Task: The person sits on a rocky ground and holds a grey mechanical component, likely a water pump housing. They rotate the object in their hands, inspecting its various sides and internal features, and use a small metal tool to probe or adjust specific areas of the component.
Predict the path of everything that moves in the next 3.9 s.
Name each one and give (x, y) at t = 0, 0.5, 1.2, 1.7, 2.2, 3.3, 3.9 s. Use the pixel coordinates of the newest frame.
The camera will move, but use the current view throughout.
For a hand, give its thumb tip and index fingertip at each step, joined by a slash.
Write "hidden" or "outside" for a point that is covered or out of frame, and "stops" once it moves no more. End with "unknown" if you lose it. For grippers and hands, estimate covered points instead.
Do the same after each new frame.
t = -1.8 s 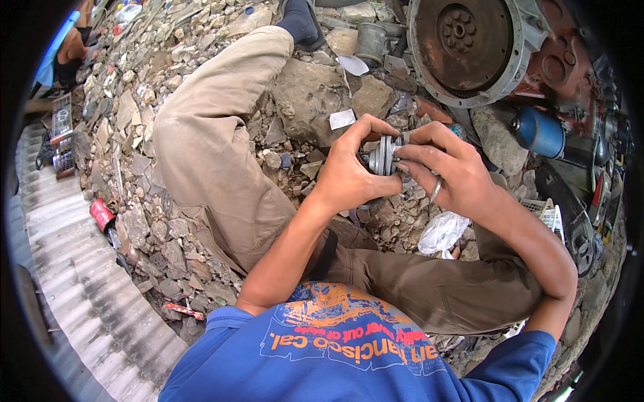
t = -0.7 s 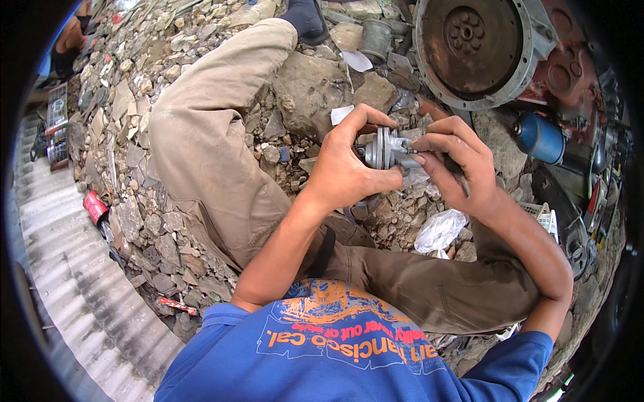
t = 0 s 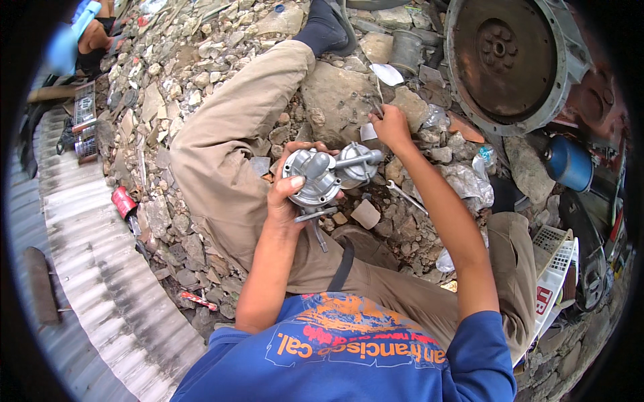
grey metal pump housing: (320, 181) (332, 175) (397, 153) (430, 120) (437, 124) (411, 118) (405, 122)
left hand: (297, 181)/(309, 145) (294, 175)/(330, 132) (337, 116)/(390, 110) (342, 89)/(414, 86) (345, 82)/(425, 83) (346, 88)/(406, 80) (339, 91)/(399, 84)
right hand: (370, 116)/(379, 116) (381, 147)/(395, 126) (458, 165)/(462, 121) (500, 141)/(500, 113) (506, 153)/(509, 118) (457, 156)/(470, 148) (449, 160)/(463, 147)

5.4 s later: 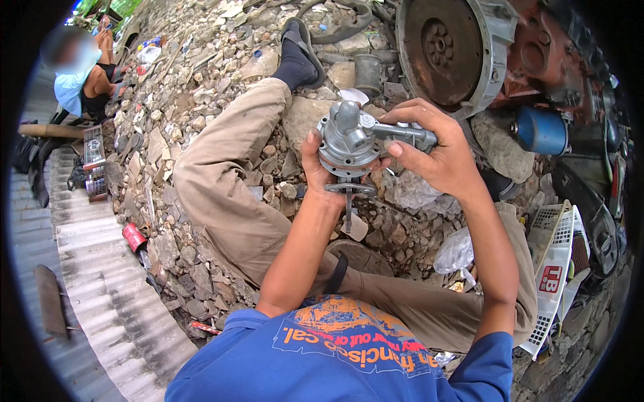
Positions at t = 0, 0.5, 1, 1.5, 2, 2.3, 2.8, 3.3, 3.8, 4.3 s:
grey metal pump housing: (350, 142) (352, 140) (351, 143) (349, 131) (350, 133) (350, 129) (349, 127) (363, 151) (364, 149) (362, 145)
left hand: (303, 132)/(357, 109) (291, 130)/(355, 109) (298, 129)/(353, 107) (305, 126)/(347, 109) (320, 130)/(349, 103) (320, 138)/(340, 108) (325, 141)/(341, 112) (329, 147)/(365, 114) (326, 152)/(371, 115) (334, 160)/(372, 115)
right hand: (392, 148)/(389, 111) (397, 149)/(390, 121) (392, 155)/(392, 109) (389, 157)/(390, 146) (379, 172)/(383, 160) (365, 185)/(360, 163) (355, 188)/(342, 171) (389, 171)/(376, 115) (387, 164)/(381, 105) (385, 157)/(378, 97)

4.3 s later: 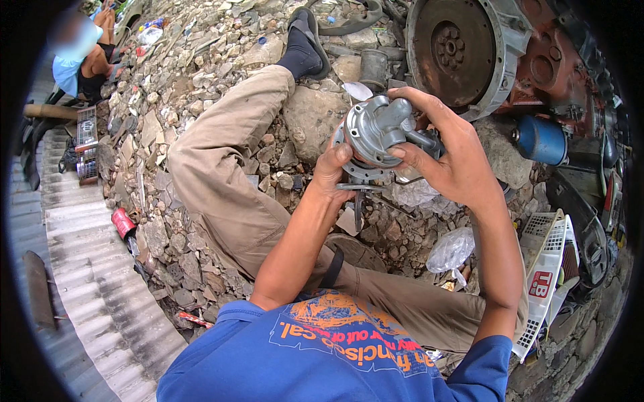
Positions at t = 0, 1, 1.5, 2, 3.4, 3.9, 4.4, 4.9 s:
grey metal pump housing: (375, 138) (377, 152) (372, 149) (377, 155) (364, 160) (365, 167) (364, 172) (365, 173)
left hand: (348, 150)/(383, 109) (336, 140)/(376, 102) (340, 116)/(376, 114) (341, 132)/(378, 138) (298, 137)/(360, 121) (300, 140)/(371, 128) (319, 140)/(366, 131) (319, 138)/(362, 135)
right hand: (399, 151)/(399, 91) (397, 176)/(401, 114) (389, 167)/(393, 114) (388, 169)/(391, 123) (385, 190)/(376, 142) (389, 194)/(376, 160) (395, 198)/(373, 171) (392, 199)/(370, 172)

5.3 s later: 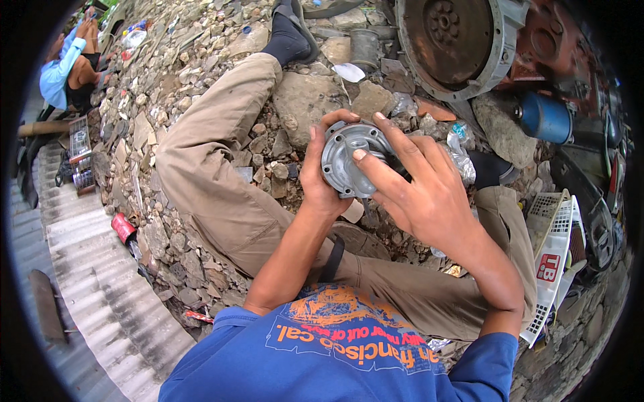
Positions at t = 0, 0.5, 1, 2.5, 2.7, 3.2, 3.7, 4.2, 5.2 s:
grey metal pump housing: (355, 160) (356, 159) (360, 152) (366, 166) (372, 171) (403, 192) (390, 184) (388, 177) (384, 181)
left hand: (303, 126)/(349, 118) (286, 136)/(350, 116) (315, 130)/(357, 112) (354, 174)/(366, 118) (389, 195)/(372, 127) (421, 226)/(394, 141) (414, 221)/(390, 139) (414, 209)/(383, 137) (385, 182)/(388, 144)
right hand: (384, 187)/(357, 160) (384, 187)/(360, 153) (388, 184)/(372, 135) (388, 193)/(382, 154) (393, 197)/(393, 168) (434, 208)/(433, 160) (406, 218)/(432, 174) (406, 205)/(426, 169) (394, 206)/(395, 166)

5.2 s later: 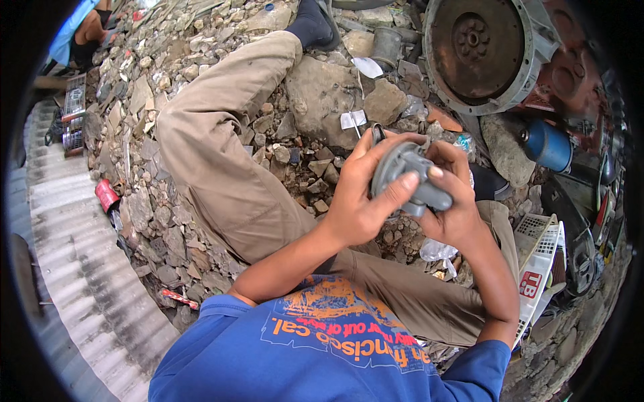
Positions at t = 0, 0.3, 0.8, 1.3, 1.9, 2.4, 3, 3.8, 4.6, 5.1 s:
grey metal pump housing: (406, 179) (392, 163) (388, 156) (391, 156) (386, 162) (383, 157) (386, 157) (395, 165) (394, 167) (392, 160)
left hand: (414, 179)/(415, 143) (382, 145)/(405, 124) (368, 136)/(398, 111) (371, 134)/(403, 114) (376, 154)/(396, 117) (369, 154)/(392, 119) (369, 151)/(390, 123) (383, 158)/(403, 139) (382, 162)/(402, 141) (376, 152)/(397, 136)
right hand: (407, 204)/(422, 165) (407, 190)/(409, 139) (426, 186)/(433, 137) (421, 189)/(413, 146) (418, 197)/(409, 162) (411, 201)/(406, 160) (405, 227)/(412, 114) (399, 207)/(397, 123) (399, 205)/(391, 128) (403, 197)/(391, 115)

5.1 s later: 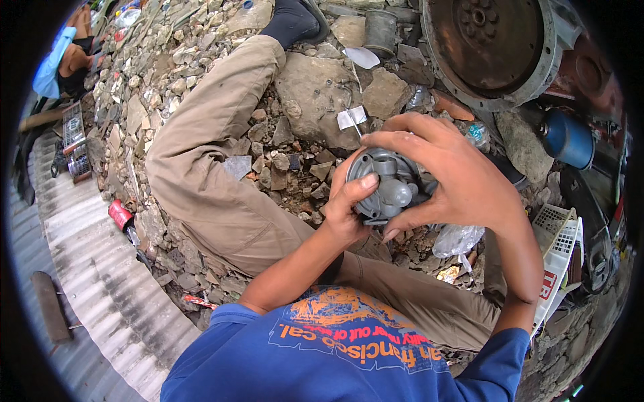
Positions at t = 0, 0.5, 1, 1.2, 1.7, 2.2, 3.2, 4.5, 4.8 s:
grey metal pump housing: (385, 186) (365, 163) (360, 168) (359, 169) (359, 170) (362, 177) stops
left hand: (366, 180)/(395, 149) (332, 155)/(365, 111) (324, 164)/(360, 113) (322, 166)/(361, 113) (323, 167)/(362, 116) (327, 175)/(365, 123) (335, 185)/(369, 133) (336, 178)/(375, 131) (336, 177)/(376, 130)
right hand: (397, 229)/(381, 134) (416, 205)/(426, 129) (407, 203)/(404, 154) (407, 202)/(405, 154) (405, 203)/(409, 150) (403, 210)/(418, 152) (401, 211)/(413, 167) (402, 201)/(407, 176) (401, 199)/(408, 176)

